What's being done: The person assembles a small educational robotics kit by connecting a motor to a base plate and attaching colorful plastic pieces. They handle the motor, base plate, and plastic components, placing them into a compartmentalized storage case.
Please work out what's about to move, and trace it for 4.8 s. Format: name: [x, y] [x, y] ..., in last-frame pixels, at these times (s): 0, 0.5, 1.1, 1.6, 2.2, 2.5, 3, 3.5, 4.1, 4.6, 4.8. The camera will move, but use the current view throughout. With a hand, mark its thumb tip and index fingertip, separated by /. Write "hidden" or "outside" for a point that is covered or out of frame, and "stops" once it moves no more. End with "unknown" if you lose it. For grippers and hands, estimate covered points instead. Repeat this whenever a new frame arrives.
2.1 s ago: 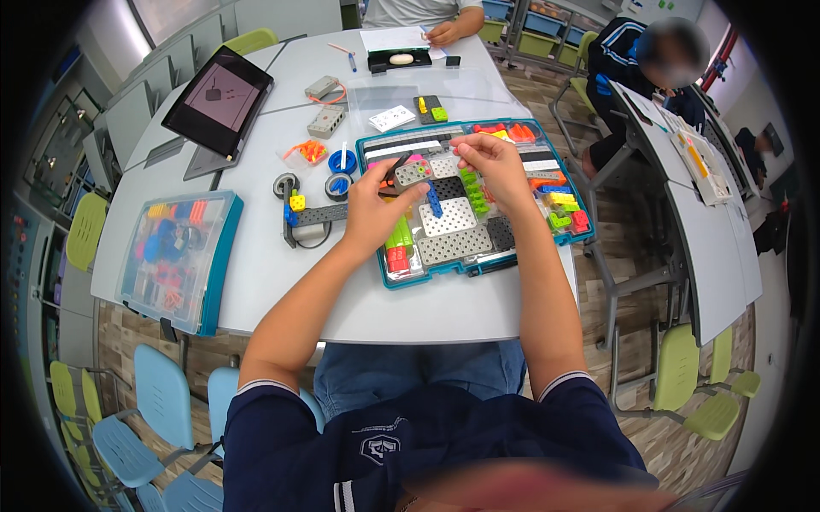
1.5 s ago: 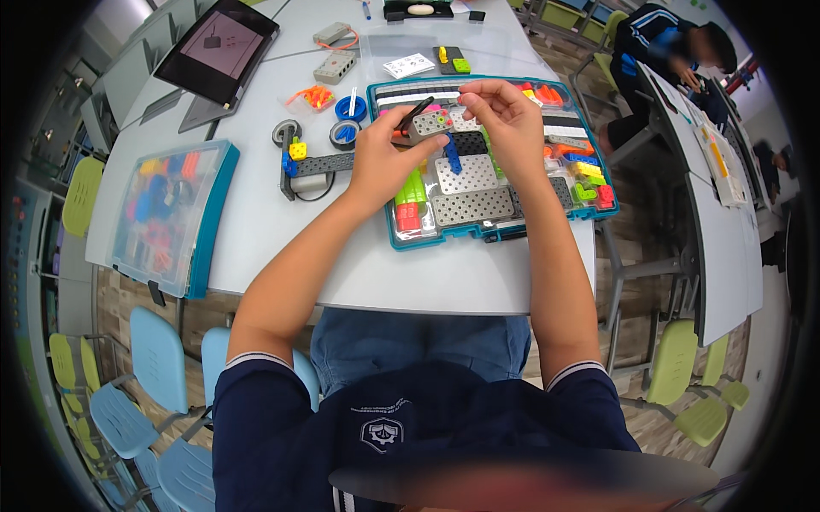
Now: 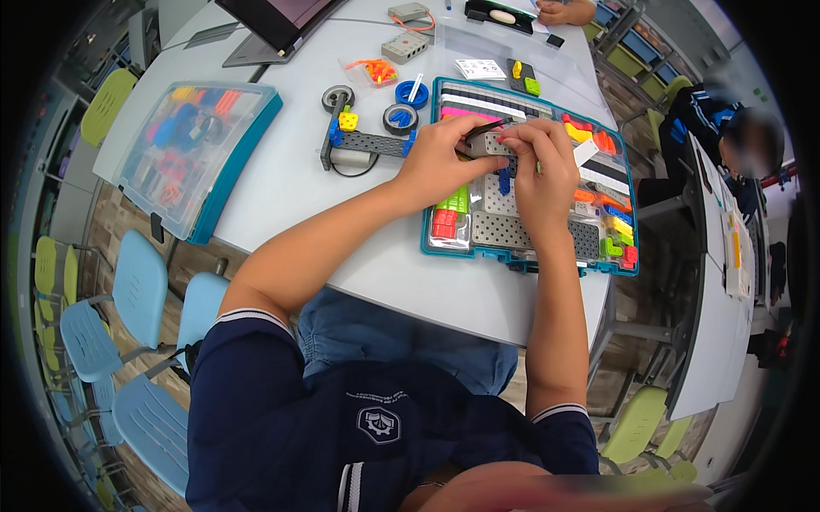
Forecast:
small red connector pin: [500, 132] [504, 135] hidden hidden [525, 134] [527, 134] [533, 138] [532, 127] hidden hidden hidden
right hand: [515, 137]/[513, 131] [519, 137]/[516, 132] [513, 145]/[510, 138] [529, 145]/[524, 133] [538, 135]/[537, 132] [536, 133]/[538, 133] [542, 132]/[534, 139] [539, 121]/[532, 132] [501, 137]/[510, 140] [507, 146]/[518, 147] [507, 148]/[516, 150]

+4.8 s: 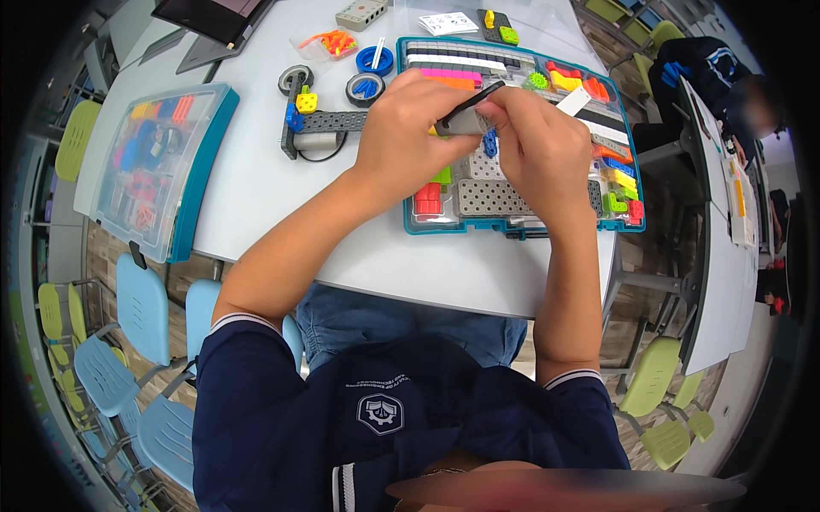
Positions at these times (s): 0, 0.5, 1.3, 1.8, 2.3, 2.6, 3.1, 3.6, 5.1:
gray motor with black cable: [466, 120] [464, 84] [469, 92] [471, 106] [465, 110] [464, 107] [463, 90] [458, 72] [581, 86]
left hand: [468, 135]/[475, 96] [480, 111]/[456, 69] [486, 121]/[468, 82] [489, 130]/[470, 91] [489, 131]/[474, 98] [486, 128]/[470, 98] [485, 112]/[469, 97] [478, 96]/[462, 75] [433, 55]/[434, 53]
right hand: [487, 106]/[497, 108] [545, 82]/[531, 70] [499, 94]/[503, 82] [487, 93]/[484, 88] [480, 94]/[486, 92] [477, 99]/[485, 96] [496, 91]/[473, 74] [498, 82]/[494, 52] [608, 86]/[588, 73]

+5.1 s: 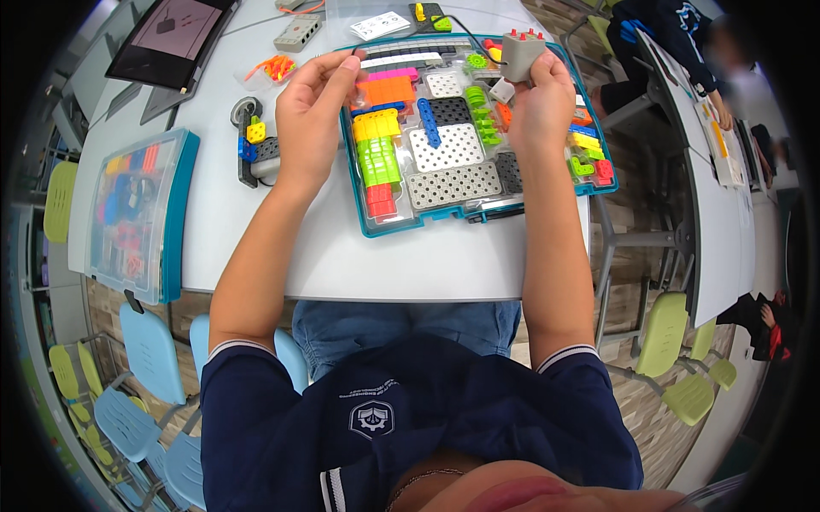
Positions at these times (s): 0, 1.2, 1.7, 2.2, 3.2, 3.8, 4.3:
gray motor with black cable: [520, 56] [509, 53] [498, 57] [513, 46] [506, 28] [494, 22] [493, 20]
left hand: [356, 62]/[361, 59] [383, 86]/[385, 74] [320, 50]/[324, 37] [330, 55]/[334, 46] [388, 100]/[394, 91] [391, 103]/[397, 93] [393, 108]/[400, 100]
right hand: [547, 50]/[526, 42] [537, 45]/[515, 35] [519, 39]/[495, 32] [509, 45]/[508, 34] [488, 25]/[510, 30] [487, 23]/[494, 7] [494, 27]/[487, 9]

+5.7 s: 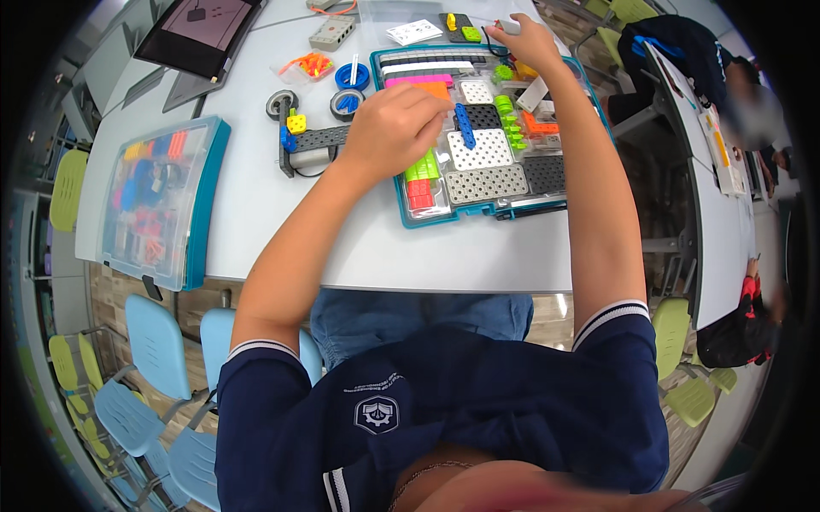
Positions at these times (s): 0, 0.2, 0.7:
gray motor with black cable: [507, 27] [509, 24] outside
left hand: [441, 114]/[445, 110] [445, 115]/[452, 110] [453, 123]/[462, 116]
right hand: [495, 29]/[511, 20] [491, 22]/[508, 19] [523, 2]/[517, 3]

